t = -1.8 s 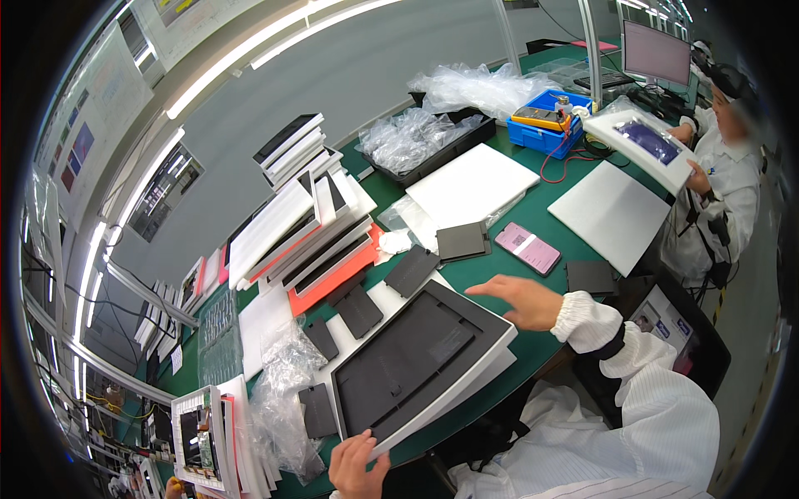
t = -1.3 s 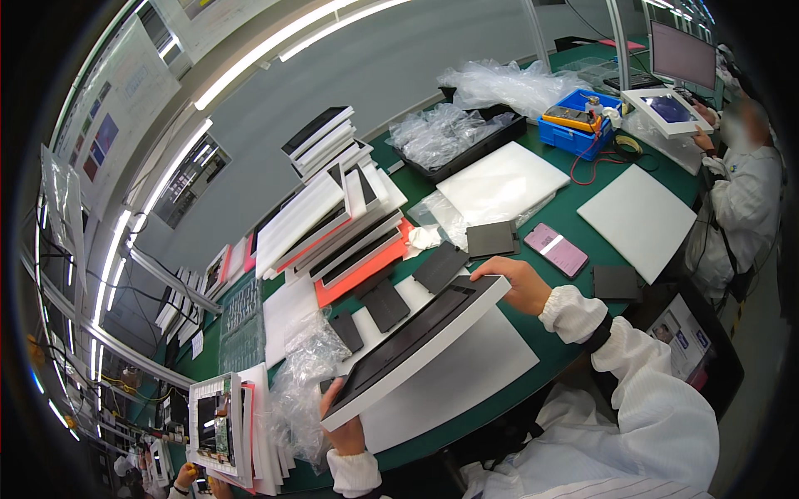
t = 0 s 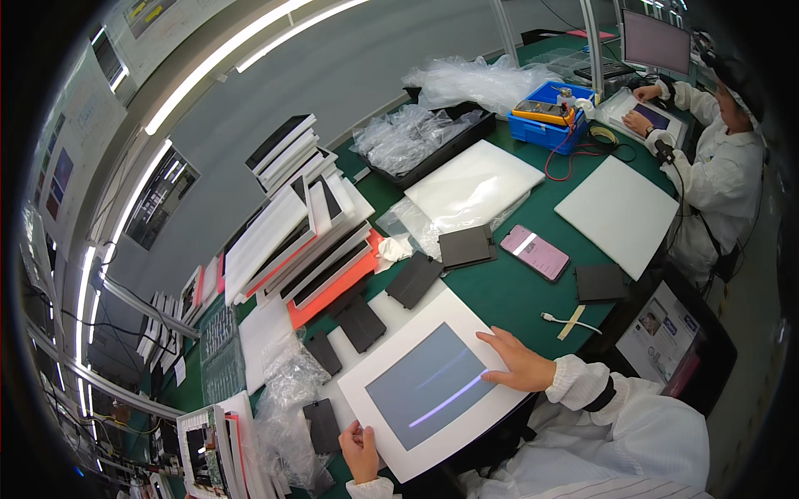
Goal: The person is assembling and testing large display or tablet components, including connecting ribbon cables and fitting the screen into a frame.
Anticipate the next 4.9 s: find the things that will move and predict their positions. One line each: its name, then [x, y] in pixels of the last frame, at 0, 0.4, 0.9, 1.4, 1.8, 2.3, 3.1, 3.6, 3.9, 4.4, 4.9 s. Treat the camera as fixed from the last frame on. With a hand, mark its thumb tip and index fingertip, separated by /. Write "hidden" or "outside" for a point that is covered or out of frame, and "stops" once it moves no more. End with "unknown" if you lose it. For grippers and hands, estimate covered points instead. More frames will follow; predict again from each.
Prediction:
white-framed display with black back: [428, 384] [434, 385] [436, 384] [434, 382] [432, 386] [452, 372] [452, 371] [446, 378] [442, 377] stops
flat black battery pack: [601, 282] [601, 282] [601, 282] [596, 283] [587, 287] [583, 283] [503, 278] [496, 280] [494, 290] stops
right hand: [486, 378]/[482, 336] [502, 362]/[500, 336] [588, 318]/[586, 296] [602, 306]/[600, 260] [592, 307]/[594, 265] [593, 300]/[595, 256] [569, 342]/[560, 332] [516, 306]/[512, 268] [517, 313]/[510, 279] [510, 358]/[512, 333] [513, 363]/[524, 347]

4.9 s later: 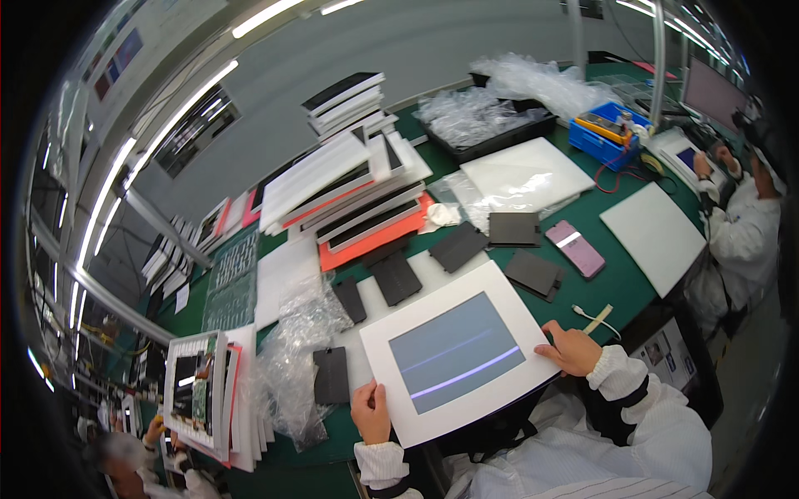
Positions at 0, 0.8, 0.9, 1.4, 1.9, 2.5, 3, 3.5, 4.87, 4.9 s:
white-framed display with black back: [457, 352] [447, 348] [447, 348] [457, 351] [540, 252] [668, 203] [663, 237] stops
white foam sheet: [313, 178] [313, 178] [313, 178] [313, 178] [313, 178] [313, 178] [313, 178] [313, 178] [188, 248] [182, 259]
left hand: [380, 388]/[376, 382] [369, 387]/[366, 382] [370, 386]/[368, 380] [359, 382]/[371, 375] [357, 387]/[363, 379] [357, 396]/[349, 385] [351, 390]/[351, 385] [370, 392]/[369, 385] [424, 385]/[414, 379] [425, 385]/[415, 379]
right hand: [538, 348]/[549, 336] [525, 409]/[520, 360] [505, 412]/[513, 362] [509, 386]/[506, 372] [595, 295]/[589, 283] [698, 251]/[694, 247] [693, 272]/[688, 268] [697, 257]/[703, 246] [255, 233]/[253, 243] [240, 261]/[241, 268]

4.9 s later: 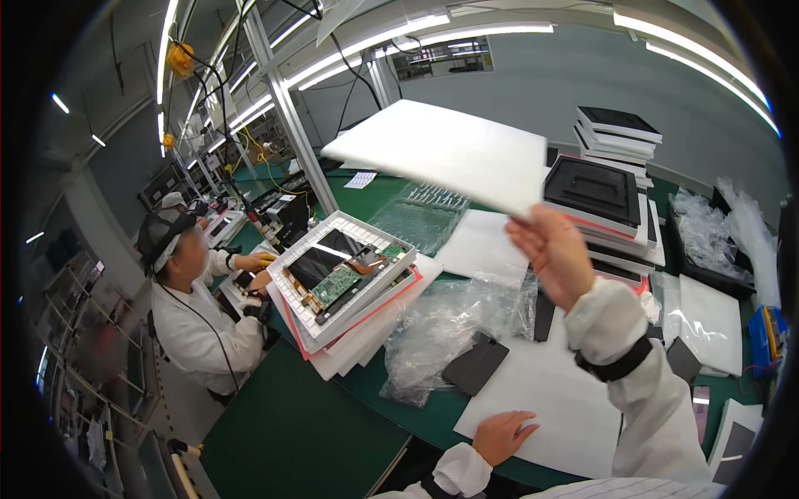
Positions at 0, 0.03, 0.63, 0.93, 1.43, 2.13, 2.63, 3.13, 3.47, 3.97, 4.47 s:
white foam sheet: [443, 152] [429, 156] [354, 251] stops
left hand: [536, 425]/[532, 415] [536, 426]/[533, 415] [533, 422]/[531, 413] [534, 423]/[529, 414] [525, 428]/[522, 409] [535, 422]/[531, 415] [531, 424]/[527, 419] [511, 418]/[509, 413] [510, 416]/[506, 410] [507, 417]/[503, 412] [517, 419]/[513, 416]
right hand: [547, 203]/[532, 206] [517, 214]/[505, 218] [628, 213]/[645, 225] [634, 211]/[634, 225] [633, 217]/[634, 231] [633, 209]/[629, 229] [632, 202]/[628, 212] [613, 205]/[607, 214] [620, 204]/[616, 218] [617, 212]/[614, 222] [625, 220]/[621, 233]

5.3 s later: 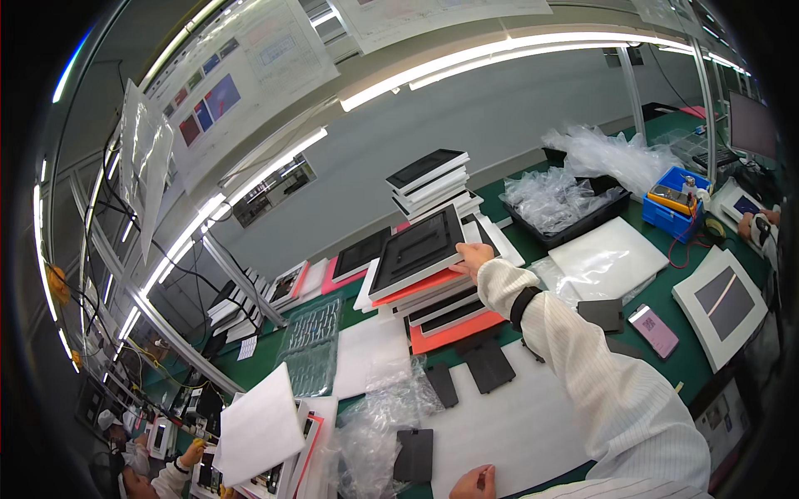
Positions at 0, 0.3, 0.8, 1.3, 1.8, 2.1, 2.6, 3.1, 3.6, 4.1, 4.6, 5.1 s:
flat black battery pack: [623, 349] [623, 349] [623, 349] [623, 349] [623, 349] [623, 349] [613, 354] [610, 353] [611, 353] [614, 353] [621, 357] [640, 387]
white-framed display with recessed black back: [417, 251] [415, 239] [490, 395] [531, 445] [540, 435] [541, 433] [537, 437] [536, 437] [542, 428] stops
left hand: [492, 469]/[487, 469] [489, 465]/[484, 466] [398, 473]/[416, 447] [422, 497]/[439, 481] outside/[467, 487] outside outside outside [429, 469]/[402, 449] [429, 465]/[397, 446] [538, 462]/[521, 438] [627, 400]/[594, 387]
right hand: [459, 242]/[456, 251] [467, 228]/[464, 234] [616, 348]/[594, 353] [598, 375]/[584, 374] [596, 416]/[591, 398] [601, 414]/[597, 388] [623, 378]/[624, 346] [624, 374]/[627, 335] [625, 374]/[626, 336] [624, 375]/[629, 339] [627, 376]/[639, 347] [655, 387]/[633, 395]

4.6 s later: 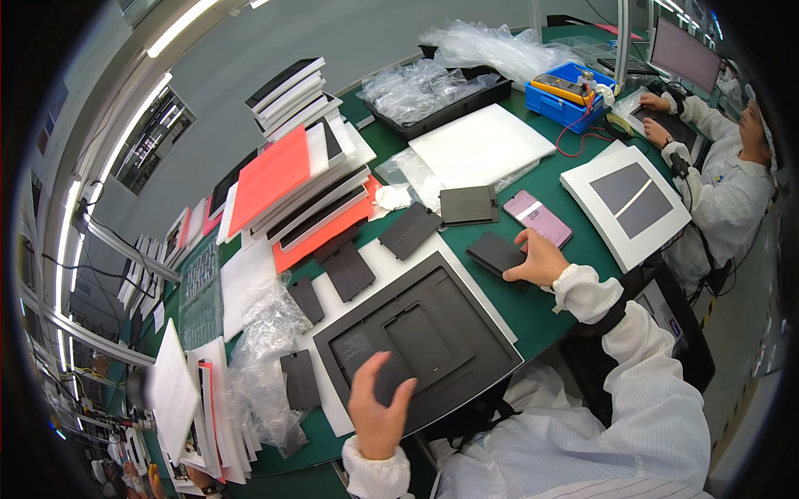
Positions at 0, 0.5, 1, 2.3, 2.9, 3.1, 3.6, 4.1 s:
flat black battery pack: [496, 254] [508, 295] [488, 272] [470, 299] [481, 295] [488, 292] [499, 290] [504, 288]
left hand: [411, 383]/[384, 357] [504, 305]/[465, 290] [484, 280]/[487, 280] [458, 271]/[464, 277] [468, 263]/[461, 265] [476, 262]/[469, 262] [484, 261]/[476, 261] [492, 268]/[468, 262]
right hand: [509, 276]/[521, 243] [538, 291]/[514, 299] [536, 295]/[542, 291] [538, 305]/[537, 306] [533, 308]/[535, 308] [534, 307]/[534, 308] [538, 307]/[538, 306] [541, 304]/[542, 300]

